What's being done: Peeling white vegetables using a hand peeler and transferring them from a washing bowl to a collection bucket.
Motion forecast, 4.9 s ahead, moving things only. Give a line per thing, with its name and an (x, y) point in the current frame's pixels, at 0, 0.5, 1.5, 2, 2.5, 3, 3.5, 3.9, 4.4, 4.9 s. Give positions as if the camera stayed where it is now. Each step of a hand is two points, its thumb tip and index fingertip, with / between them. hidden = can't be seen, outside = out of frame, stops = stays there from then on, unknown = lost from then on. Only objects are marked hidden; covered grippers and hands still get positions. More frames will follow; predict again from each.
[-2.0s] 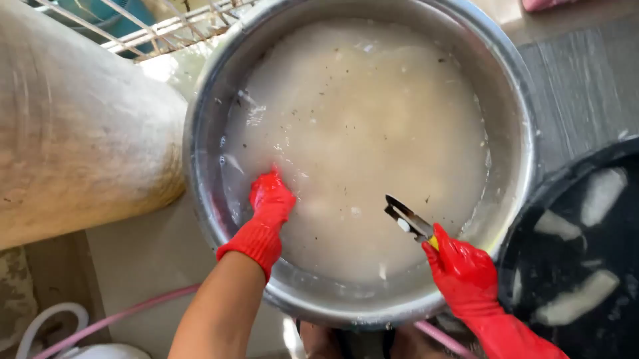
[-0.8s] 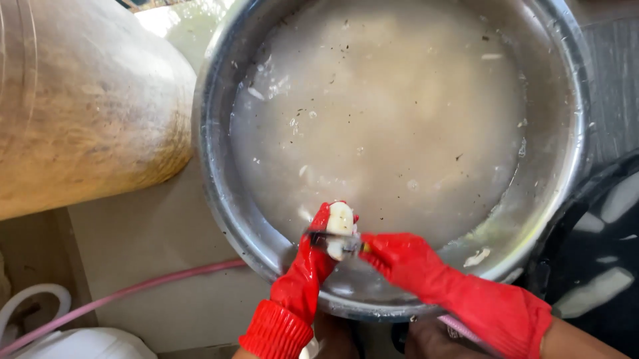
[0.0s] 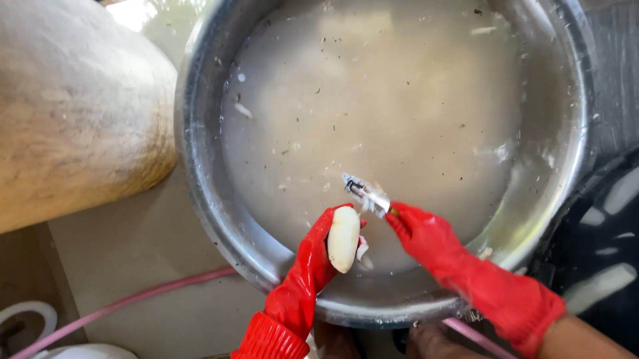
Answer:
short white root vegetable: (343, 238) (341, 234) (337, 225) (344, 228) (337, 221) (345, 227) (346, 238) (349, 256) (339, 253) (328, 243)
yellow-handled straight peeler: (375, 199) (356, 207) (344, 235) (380, 191) (388, 201) (372, 210) (615, 259) (561, 299) (545, 299) (532, 300)
left hand: (318, 212)/(350, 216) (329, 201)/(357, 212) (318, 198)/(346, 202) (340, 207)/(363, 213) (351, 227)/(328, 203) (351, 208)/(345, 195) (365, 229)/(358, 214) (360, 241)/(359, 226) (343, 236)/(341, 218) (324, 221)/(327, 212)
right hand: (387, 217)/(388, 207) (375, 220)/(380, 213) (361, 243)/(362, 229) (389, 215)/(390, 208) (395, 219)/(400, 211) (387, 229)/(385, 222) (616, 278)/(615, 268) (567, 322)/(568, 316) (517, 258)/(533, 258) (544, 252)/(559, 255)

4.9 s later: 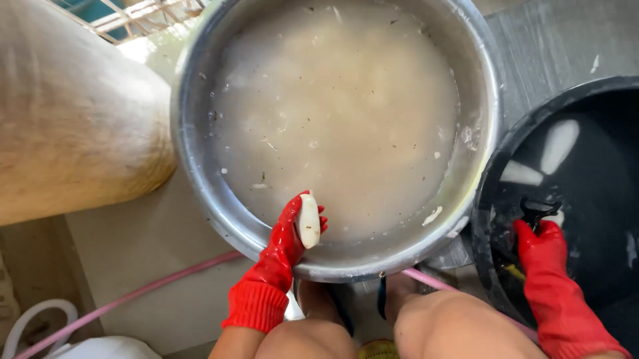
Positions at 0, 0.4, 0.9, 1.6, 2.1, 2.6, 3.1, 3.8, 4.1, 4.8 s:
short white root vegetable: (309, 220) (287, 176) (324, 118) (264, 102) (280, 94) (257, 105) (314, 115) (312, 110) (323, 125) (276, 102)
black Y-shaped peeler: (536, 213) (578, 145) (410, 136) (321, 167) (325, 132) (329, 175) (361, 143) (358, 152) (370, 96) (331, 169)
left hand: (302, 200)/(307, 195) (286, 157)/(282, 148) (290, 67)/(299, 30) (211, 70)/(236, 42) (249, 79)/(257, 57) (213, 77)/(221, 47) (380, 177)/(298, 37) (390, 171)/(289, 42) (387, 179)/(322, 36) (235, 79)/(246, 53)
right hand: (508, 221)/(524, 224) (567, 166)/(560, 154) (447, 116)/(398, 130) (338, 196)/(335, 151) (336, 184)/(335, 138) (345, 208)/(342, 171) (385, 174)/(371, 136) (366, 194)/(369, 151) (382, 139)/(370, 107) (329, 204)/(334, 169)

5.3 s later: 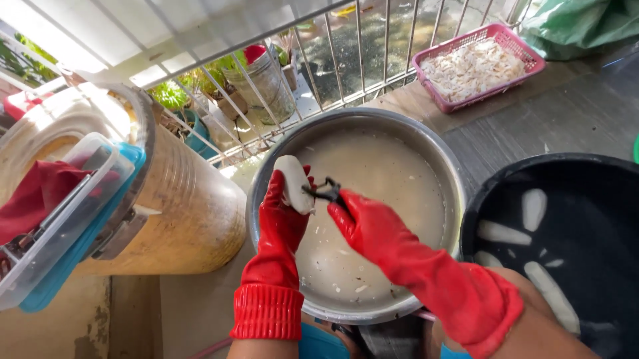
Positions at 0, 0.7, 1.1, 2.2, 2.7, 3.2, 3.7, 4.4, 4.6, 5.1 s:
short white root vegetable: (295, 184) (317, 223) (357, 261) (466, 214) (634, 166) outside (575, 240) (391, 180) (346, 171) (306, 186)
black Y-shaped peeler: (330, 193) (329, 209) (326, 192) (344, 150) (543, 196) outside (614, 281) (413, 167) (369, 140) (335, 164)
left hand: (276, 174)/(285, 170) (294, 176)/(298, 168) (322, 199)/(341, 215) (392, 246)/(383, 257) (364, 215)/(348, 209) (294, 285)/(285, 271) (291, 295)/(278, 278) (383, 164)/(402, 184) (332, 159)/(353, 175) (336, 191)/(324, 164)
right hand: (332, 219)/(333, 207) (330, 219)/(336, 209) (328, 205)/(331, 218) (346, 159)/(343, 172) (543, 218)/(526, 212) outside (612, 299)/(608, 296) (384, 177)/(381, 158) (355, 150)/(362, 145) (336, 172)/(346, 157)

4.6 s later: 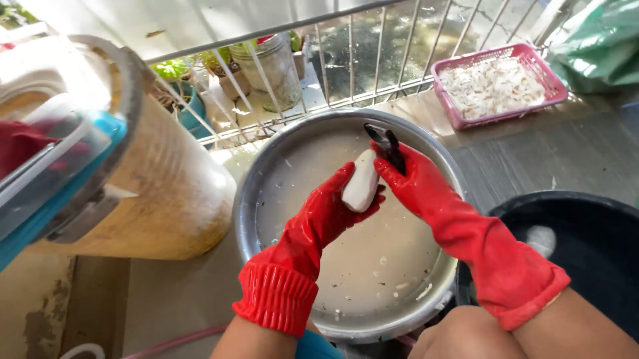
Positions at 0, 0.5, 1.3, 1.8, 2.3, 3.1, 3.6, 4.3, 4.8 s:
short white root vegetable: (361, 182) (315, 193) (294, 174) (314, 177) (314, 172) (330, 226) (321, 207) (299, 188) (297, 192)
black Y-shaped peeler: (388, 148) (347, 170) (326, 192) (337, 170) (326, 194) (334, 179) (349, 170) (313, 203) (316, 194)
left hand: (343, 162)/(361, 182) (345, 201)/(333, 166) (333, 192)/(297, 152) (332, 199)/(306, 156) (333, 174)/(303, 150) (305, 194)/(323, 193) (302, 181)/(329, 187) (272, 176)/(306, 169) (291, 159)/(300, 161)
right hand: (372, 156)/(378, 151) (347, 179)/(359, 163) (324, 213)/(336, 186) (333, 180)/(346, 157) (324, 210)/(339, 183) (336, 194)/(346, 173) (350, 183)/(357, 171) (319, 224)/(324, 195) (318, 214)/(323, 183)

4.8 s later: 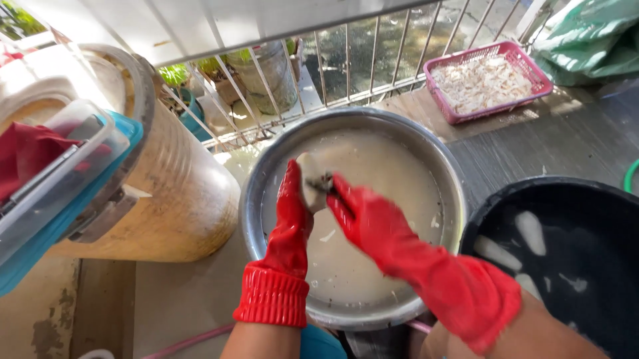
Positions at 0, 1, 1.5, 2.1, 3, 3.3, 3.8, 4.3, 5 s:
short white root vegetable: (312, 182) (330, 169) (312, 169) (319, 166) (320, 168) (309, 169) (317, 168) (330, 173) (323, 167)
black Y-shaped peeler: (324, 185) (341, 159) (330, 197) (330, 184) (341, 164) (332, 189) (343, 166) stops
left hand: (302, 152)/(307, 155) (310, 154)/(325, 160) (299, 154)/(307, 154) (304, 155)/(306, 150) (308, 156)/(307, 147) (298, 161)/(300, 151) (311, 154)/(315, 165) (324, 155)/(325, 148) (310, 153)/(311, 143)
right hand: (328, 204)/(330, 175) (346, 174)/(350, 153) (336, 214)/(337, 190) (330, 205)/(336, 175) (341, 179)/(348, 153) (332, 205)/(338, 178) (344, 181)/(351, 159) (347, 173)/(353, 152) (342, 176)/(349, 153)

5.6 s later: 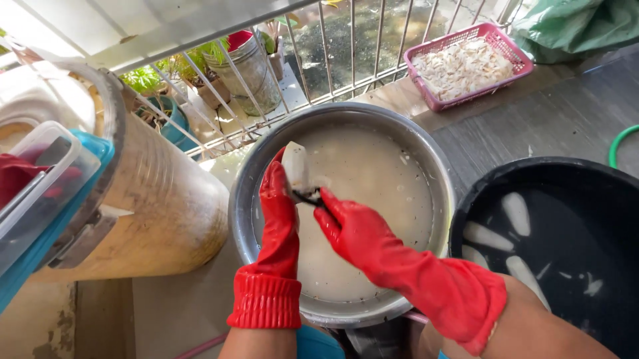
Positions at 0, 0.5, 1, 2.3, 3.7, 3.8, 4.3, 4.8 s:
short white root vegetable: (296, 169) (301, 184) (293, 172) (301, 171) (289, 183) (290, 176) (295, 185) (289, 175)
black Y-shaped peeler: (312, 198) (317, 176) (312, 192) (310, 189) (314, 206) (316, 178) (310, 198) (304, 206)
left hand: (280, 162)/(284, 148) (283, 159)/(308, 173) (276, 164)/(287, 158) (286, 160)/(287, 153) (273, 166)/(278, 168) (277, 164)/(283, 166) (268, 170)/(279, 172) (271, 166)/(283, 167)
right hand: (317, 216)/(319, 190) (319, 192)/(327, 167) (316, 205)/(320, 183) (310, 205)/(318, 177) (313, 220)/(316, 194) (320, 195)/(326, 170) (305, 217)/(310, 192) (304, 223)/(308, 200)

